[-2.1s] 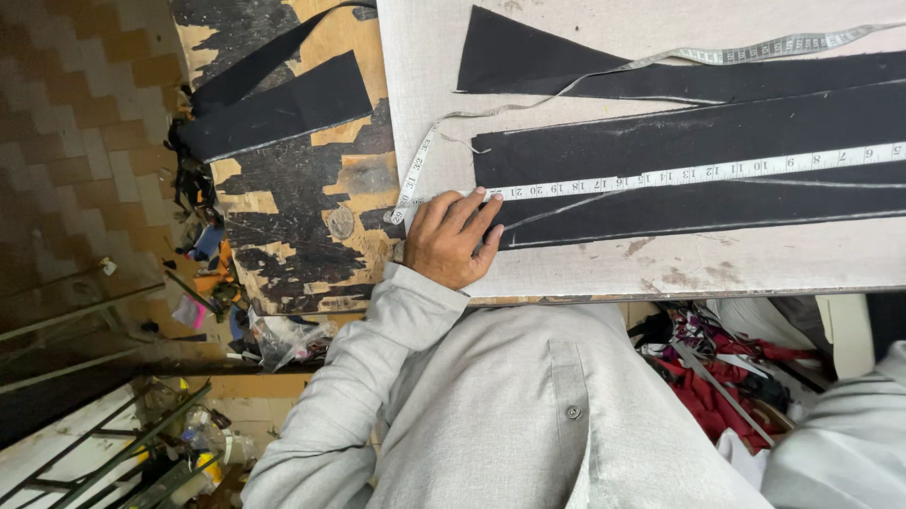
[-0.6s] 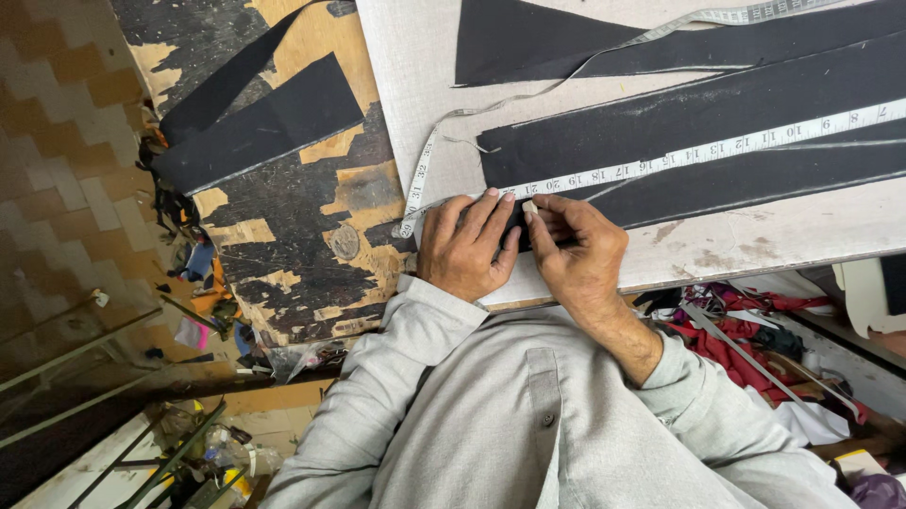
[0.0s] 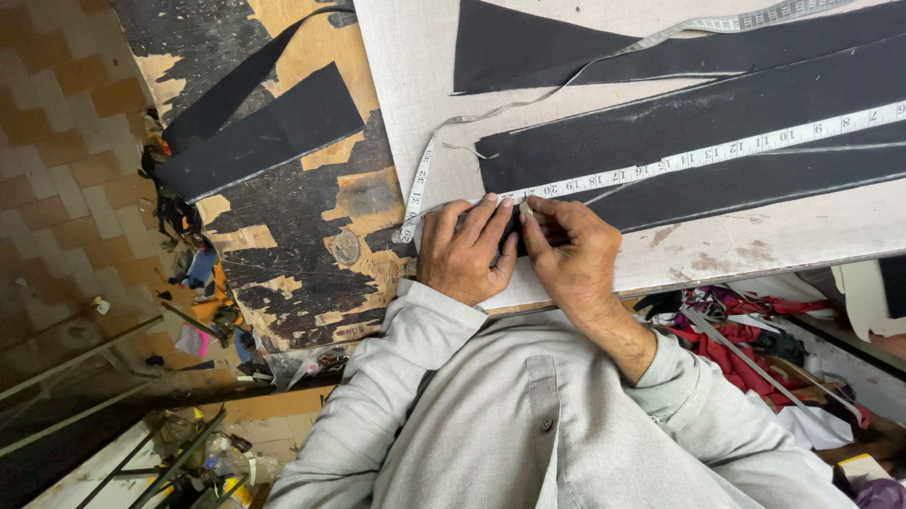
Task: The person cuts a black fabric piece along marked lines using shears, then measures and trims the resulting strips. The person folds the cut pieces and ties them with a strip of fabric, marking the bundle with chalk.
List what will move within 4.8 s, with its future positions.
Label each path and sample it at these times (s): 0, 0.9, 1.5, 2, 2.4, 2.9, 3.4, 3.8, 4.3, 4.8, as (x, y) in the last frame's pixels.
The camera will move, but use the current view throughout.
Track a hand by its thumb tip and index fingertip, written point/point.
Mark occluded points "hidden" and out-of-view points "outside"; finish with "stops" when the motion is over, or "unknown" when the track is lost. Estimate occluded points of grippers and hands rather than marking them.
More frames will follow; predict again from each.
white measuring tape: (665, 165) (830, 141) outside (807, 35) stops
small white tailor's chalk: (525, 206) (810, 224) hidden hidden hidden hidden hidden hidden hidden hidden
brass-handled shears: hidden outside outside outside (792, 119) (642, 375) (541, 313) (543, 302) (544, 302) (542, 284)
left hand: (510, 235)/(508, 203) (569, 186)/(590, 167) (580, 175)/(550, 141) (513, 239)/(481, 232) (520, 236)/(490, 221) (515, 239)/(511, 225) (516, 243)/(517, 232) stops
right hand: (529, 214)/(534, 199) (826, 231)/(889, 93) outside outside (856, 75)/(887, 45) (648, 415)/(672, 420) (542, 359)/(548, 374) (538, 351)/(550, 368) (533, 353)/(548, 371) (534, 334)/(549, 354)

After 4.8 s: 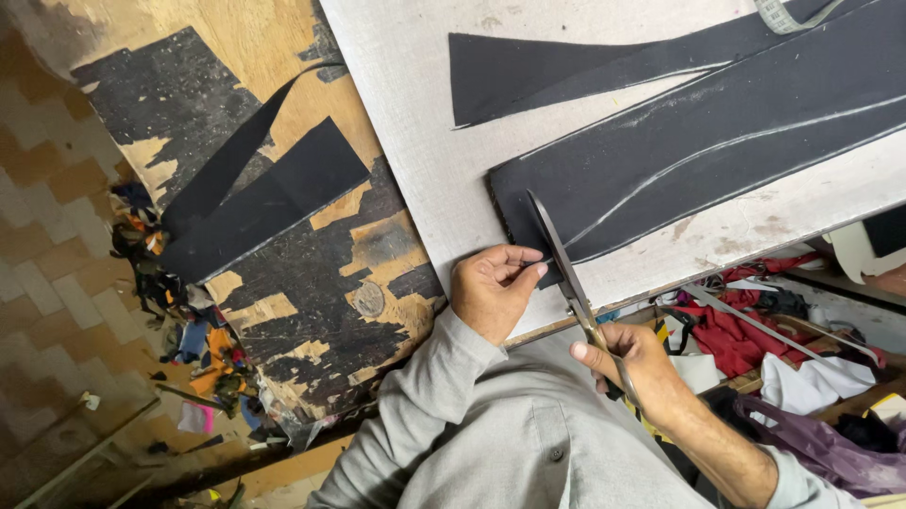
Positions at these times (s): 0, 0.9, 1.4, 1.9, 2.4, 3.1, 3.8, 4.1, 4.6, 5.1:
white measuring tape: (781, 18) (781, 18) (781, 18) (781, 18) outside outside outside outside stops
brass-handled shears: (578, 298) (562, 264) (598, 259) outside outside stops
wide black fabric piece with curved chalk line: (701, 148) (711, 138) (785, 126) (813, 110) (781, 119) outside outside hidden hidden hidden
long tapered black fabric strip: (658, 59) (658, 59) (658, 59) (658, 59) (658, 59) (658, 59) (658, 59) (679, 67) (649, 63) (813, 13)
small rectangular black fabric offcut: hidden (512, 209) (515, 207) hidden hidden (550, 209) stops
left hand: (542, 266)/(539, 256) (542, 266)/(539, 258) (532, 263)/(524, 251) (568, 202)/(524, 154) (565, 198)/(522, 163) (864, 93)/(790, 58) outside (547, 53)/outside (492, 89)/(453, 74) (742, 109)/(721, 74)
right hand: (574, 348)/(591, 366) (556, 317)/(576, 337) (596, 310)/(635, 322) outside outside outside outside outside outside (853, 132)/(848, 37)

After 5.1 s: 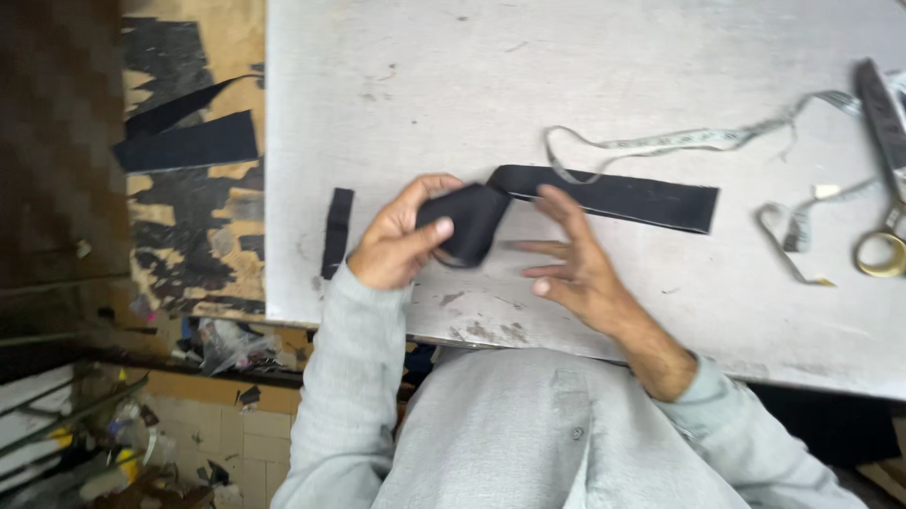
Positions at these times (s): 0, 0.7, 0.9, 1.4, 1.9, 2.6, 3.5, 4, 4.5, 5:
brass-handled shears: (892, 170) (892, 170) (892, 170) (892, 170) outside (774, 310) (517, 330) (669, 371) (743, 324) (690, 294)
long tapered black fabric strip: (552, 184) (552, 250) (554, 243) (580, 245) (600, 246) (615, 248) (664, 251) (705, 253) (653, 181) (567, 144)
flared black fabric offcut: hidden hidden hidden hidden hidden hidden (296, 235) (355, 252) stops
left hand: (442, 215)/(446, 188) (137, 184)/(147, 179) (175, 196)/(178, 186) (450, 245)/(447, 222) (491, 249)/(477, 236) (481, 257)/(466, 242) (447, 254)/(448, 243) (530, 261)/(526, 247) (647, 104)/(681, 77) unknown
right hand: (536, 273)/(553, 207) (892, 288)/(887, 287) outside (892, 221)/outside (860, 236)/(891, 230) (767, 350)/(772, 346) (501, 363)/(511, 386) (632, 395)/(630, 409) (708, 359)/(704, 371) (672, 333)/(672, 347)

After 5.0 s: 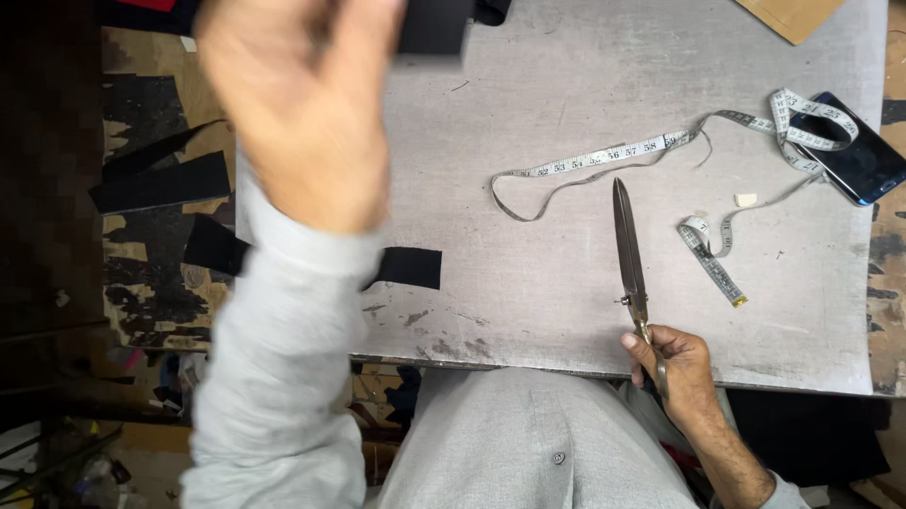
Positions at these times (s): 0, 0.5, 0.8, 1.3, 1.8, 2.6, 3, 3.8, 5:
white measuring tape: (658, 143) (658, 143) (756, 125) (778, 105) stops
brass-handled shears: (637, 300) (579, 337) (672, 226) (546, 407) (504, 369) (503, 336) (499, 320) (487, 262) (468, 165)
long tapered black fabric strip: (499, 163) (471, 153) (474, 161) (480, 172) (483, 196) (486, 190) (484, 184) (487, 187) (484, 233)
right hand: (625, 339)/(628, 353) (599, 362)/(610, 394) (666, 253)/(653, 288) (543, 446)/(552, 470) (488, 405)/(495, 427) (484, 372)/(493, 394) (481, 352)/(489, 376) (473, 293)/(484, 322) (456, 187)/(473, 224)

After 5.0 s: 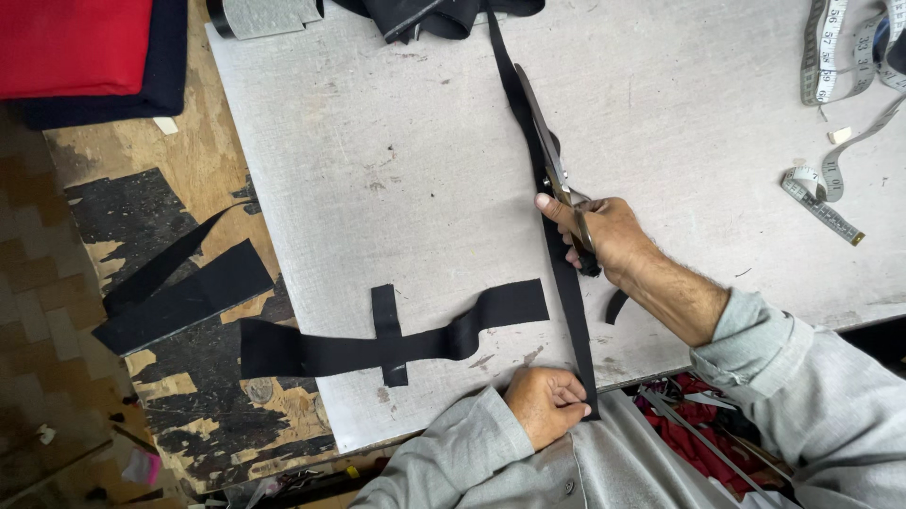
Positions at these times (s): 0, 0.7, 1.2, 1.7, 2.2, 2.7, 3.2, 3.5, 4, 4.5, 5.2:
brass-handled shears: (558, 180) (707, 123) (762, 271) stops
long tapered black fabric strip: (555, 240) (540, 191) (448, 188) (486, 182) (331, 214) (306, 224) stops
flared black fabric offcut: (411, 346) (411, 346) (428, 342) (617, 293) (858, 231) stops
thin curly black fabric trimming: (616, 305) (616, 305) (452, 406) hidden hidden hidden hidden hidden hidden hidden hidden
stack of black fabric pieces: (432, 17) (432, 17) (432, 17) (432, 17) (432, 17) outside outside outside outside (639, 39) (710, 41)
large curved black fabric panel: hidden hidden hidden hidden hidden hidden hidden hidden outside (633, 46) (659, 91)
left hand: (586, 409)/(583, 400) (468, 363)/(473, 351) (311, 253)/(306, 240) (412, 333)/(410, 329) (136, 338)/(109, 338) (399, 45)/(356, 14) outside outside outside (545, 277)/(533, 232) (527, 323)/(461, 264)
right hand: (542, 206)/(568, 240) (695, 169)/(698, 148) (466, 366)/(455, 364) unknown

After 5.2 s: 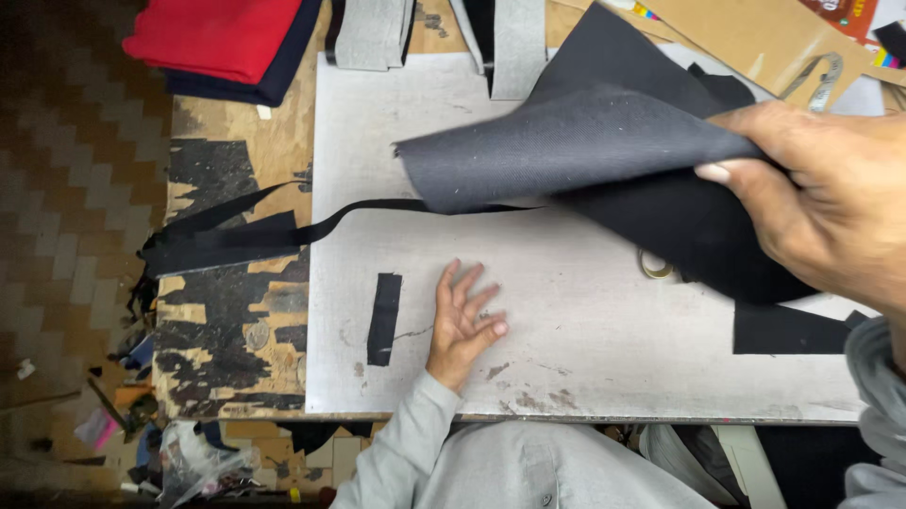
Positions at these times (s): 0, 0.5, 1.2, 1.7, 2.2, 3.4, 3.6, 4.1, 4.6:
large curved black fabric panel: (623, 156) (496, 285) (511, 260) (516, 244) (518, 238) (506, 230) stops
grey and black interfaced fabric strips: (510, 45) (510, 45) (510, 45) (510, 45) (510, 45) outside (482, 1) outside (585, 47)
left hand: (497, 327)/(456, 267) (454, 361)/(432, 310) (441, 369)/(402, 330) (442, 363)/(405, 327) (443, 363)/(401, 322) (446, 358)/(418, 337) (446, 362)/(419, 341) (445, 362)/(420, 341) (441, 353)/(417, 327)
right hand: (713, 157)/(714, 134) (506, 299)/(514, 246) (541, 194)/(561, 133) (593, 105)/(589, 106) (600, 138)/(585, 133) (452, 6)/outside outside outside (622, 8)/outside

